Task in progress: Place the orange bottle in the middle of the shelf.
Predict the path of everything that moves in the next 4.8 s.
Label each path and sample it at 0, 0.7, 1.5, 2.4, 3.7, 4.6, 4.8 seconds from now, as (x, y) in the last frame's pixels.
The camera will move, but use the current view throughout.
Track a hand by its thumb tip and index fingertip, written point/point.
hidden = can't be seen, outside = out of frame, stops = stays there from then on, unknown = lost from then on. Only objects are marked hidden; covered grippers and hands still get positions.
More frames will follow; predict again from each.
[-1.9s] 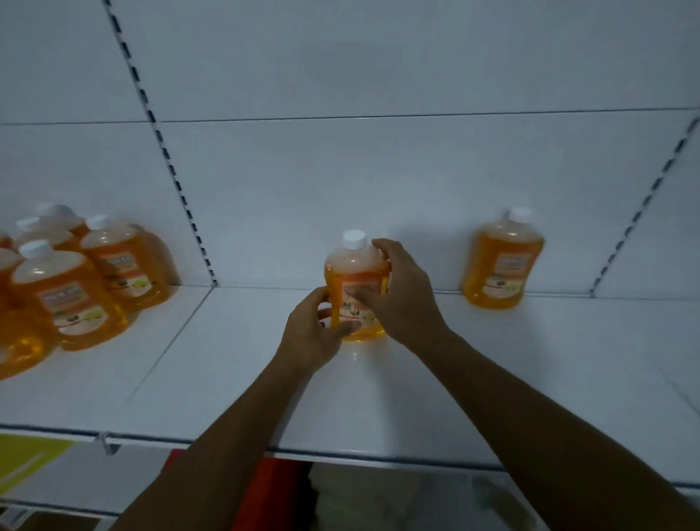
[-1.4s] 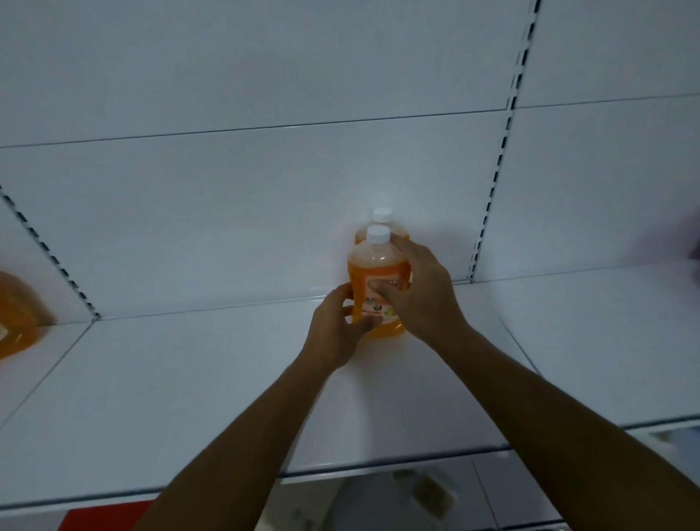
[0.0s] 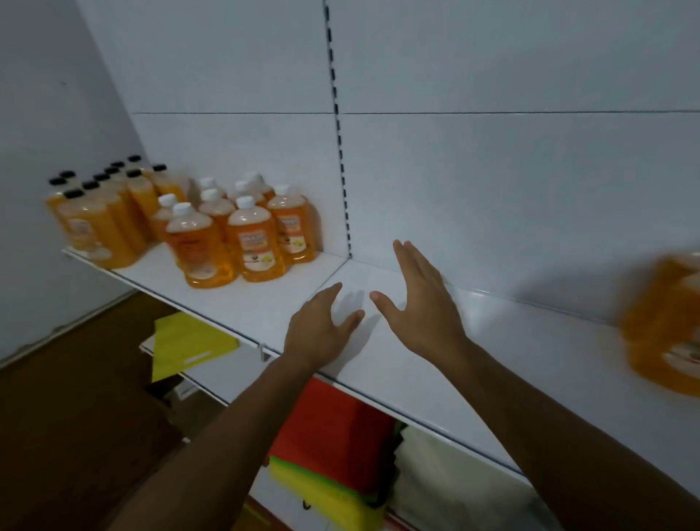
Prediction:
orange bottle with white cap: (256, 241) (252, 238) (489, 272) (577, 269) hidden (585, 254) (585, 254)
orange bottle with white cap: (200, 247) (200, 247) (200, 247) (200, 247) (200, 247) (343, 270) (413, 294)
left hand: (363, 305)/(340, 278) (262, 263)/(244, 242) (484, 294)/(472, 273) (566, 290)/(547, 274) (202, 264)/(186, 267) (319, 267)/(319, 251) (396, 299)/(408, 291)
right hand: (368, 288)/(397, 236) (249, 247)/(266, 206) (492, 263)/(515, 222) (561, 282)/(638, 230) (201, 253)/(220, 210) (316, 244)/(331, 229) (393, 260)/(408, 230)

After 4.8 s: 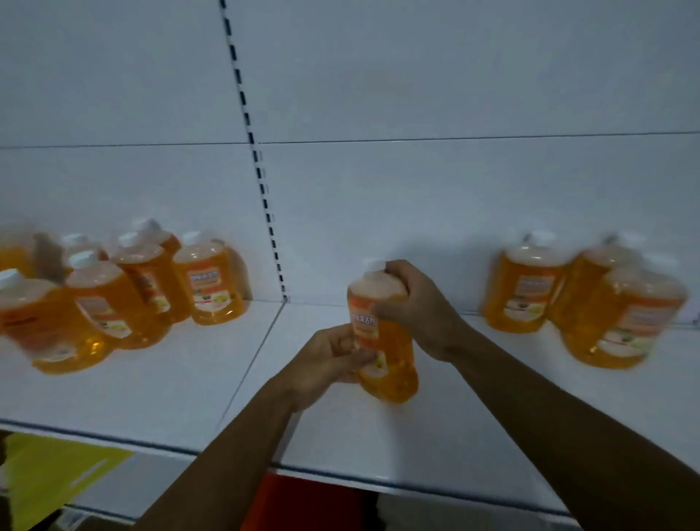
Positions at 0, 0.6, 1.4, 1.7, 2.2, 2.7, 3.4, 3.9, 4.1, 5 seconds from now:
orange bottle with white cap: (383, 334) (526, 313) (540, 308) (542, 307) (558, 305) stops
orange bottle with white cap: (209, 279) (209, 279) (209, 279) (209, 279) (209, 279) (210, 276) (347, 279) (468, 279) (481, 279) (480, 259)
left hand: (376, 350)/(381, 334) (534, 334)/(512, 306) (556, 334)/(514, 302) (554, 344)/(510, 305) (344, 335)/(308, 311) (211, 308)/(207, 295) (350, 304)/(344, 296) (458, 307)/(447, 290) (467, 305)/(454, 292) (340, 312)/(324, 301)
right hand: (366, 308)/(372, 269) (536, 297)/(551, 237) (554, 302)/(570, 242) (552, 303)/(580, 236) (366, 318)/(367, 269) (208, 276)/(229, 230) (344, 267)/(356, 234) (466, 268)/(468, 220) (486, 267)/(483, 218) (365, 297)/(359, 256)

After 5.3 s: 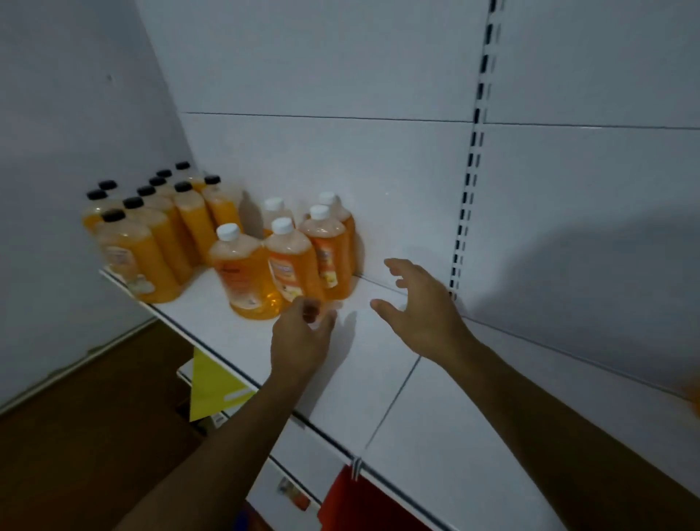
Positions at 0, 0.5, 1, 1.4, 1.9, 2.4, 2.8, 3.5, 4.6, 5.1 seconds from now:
orange bottle with white cap: (294, 264) (291, 270) (376, 290) (541, 348) (690, 404) outside outside outside hidden outside
orange bottle with white cap: (329, 252) (329, 252) (329, 252) (329, 252) (329, 252) (329, 252) (329, 252) (329, 252) (321, 253) (412, 287)
left hand: (334, 310)/(322, 306) (290, 315)/(284, 298) (399, 329)/(361, 291) (539, 388)/(535, 345) outside/(697, 408) outside outside outside (320, 278)/(309, 250) (404, 311)/(399, 284)
right hand: (370, 297)/(384, 256) (273, 258)/(292, 212) (361, 265)/(398, 239) (540, 294)/(576, 266) outside outside outside outside (304, 242)/(328, 204) (398, 266)/(417, 242)

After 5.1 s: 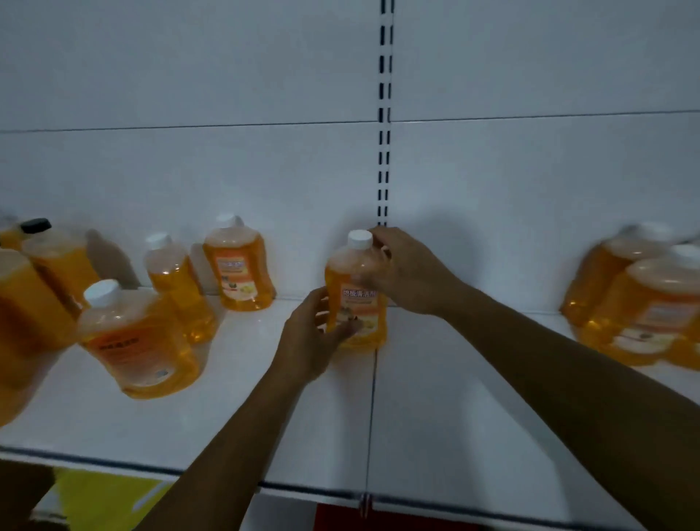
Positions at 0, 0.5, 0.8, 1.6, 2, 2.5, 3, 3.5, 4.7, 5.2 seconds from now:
orange bottle with white cap: (358, 292) (550, 279) (560, 280) (571, 252) stops
orange bottle with white cap: (238, 264) (238, 264) (238, 264) (238, 264) (238, 264) (248, 260) (338, 286) (518, 302) (574, 305) (574, 305)
left hand: (359, 319)/(343, 292) (547, 304)/(522, 277) (549, 304)/(533, 281) (447, 311)/(426, 297) (281, 309)/(248, 283) (266, 294)/(249, 265) (343, 312)/(318, 279) (520, 328)/(498, 293) (480, 345)/(433, 316) (172, 391)/(149, 393)
right hand: (350, 275)/(358, 246) (568, 263)/(575, 218) (586, 253)/(581, 222) (474, 284)/(486, 226) (290, 287)/(302, 244) (242, 269)/(258, 228) (334, 276)/(340, 240) (532, 291)/(546, 225) (493, 317)/(511, 252) (202, 344)/(209, 281)

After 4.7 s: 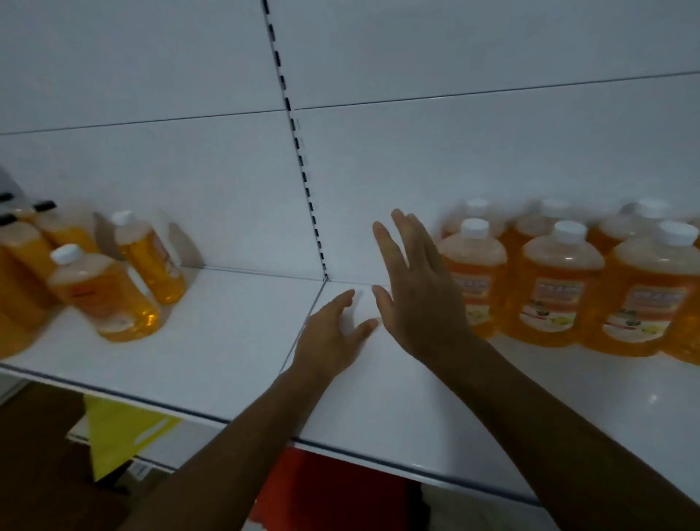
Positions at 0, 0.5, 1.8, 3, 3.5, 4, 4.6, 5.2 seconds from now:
orange bottle with white cap: (104, 294) (104, 294) (349, 271) (406, 255) (408, 220) stops
orange bottle with white cap: (150, 258) (150, 258) (150, 258) (150, 258) (150, 258) (155, 261) (281, 274) (378, 275)
left hand: (378, 315)/(352, 290) (116, 339)/(99, 339) (324, 292)/(332, 262) (383, 284)/(371, 268) (197, 291)/(200, 291) (147, 291)/(131, 278) (303, 305)/(294, 273) (381, 307)/(378, 274)
right hand: (374, 287)/(385, 227) (129, 300)/(141, 251) (326, 240)/(331, 233) (400, 232)/(405, 193) (181, 275)/(211, 235) (132, 240)/(154, 226) (254, 224)/(286, 219) (372, 262)/(386, 218)

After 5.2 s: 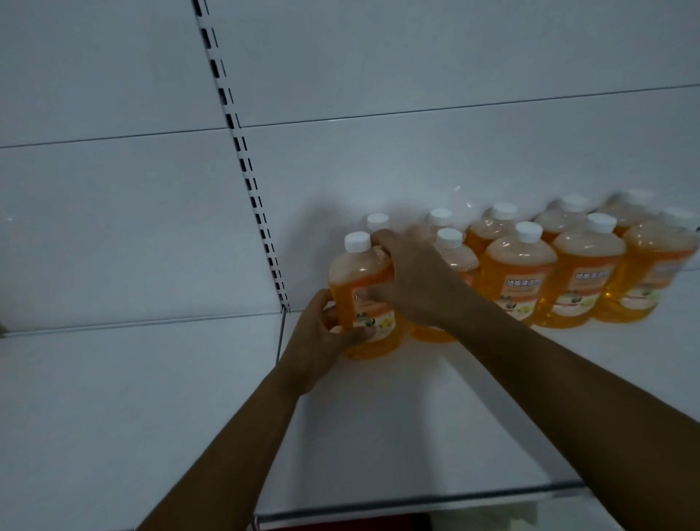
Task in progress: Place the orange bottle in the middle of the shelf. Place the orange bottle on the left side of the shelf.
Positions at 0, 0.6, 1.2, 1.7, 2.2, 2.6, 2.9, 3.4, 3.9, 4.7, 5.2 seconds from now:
orange bottle with white cap: (364, 298) (370, 291) (369, 292) hidden hidden hidden (307, 305) stops
orange bottle with black cap: outside outside outside outside outside outside (90, 314) (160, 287) (163, 278) stops
orange bottle with black cap: outside outside outside outside outside outside outside outside outside outside (68, 321)
left hand: (372, 331)/(356, 295) (372, 324)/(354, 301) (373, 329)/(345, 298) (85, 412)/(46, 384) outside outside (114, 341)/(90, 321) (168, 311)/(159, 294) (71, 350)/(62, 343) outside (78, 346)/(74, 319)
right hand: (360, 286)/(364, 237) (371, 279)/(383, 234) (375, 305)/(395, 249) (90, 400)/(103, 338) outside outside (65, 299)/(69, 256) (148, 277)/(157, 242) (7, 324)/(10, 270) outside (26, 309)/(42, 255)

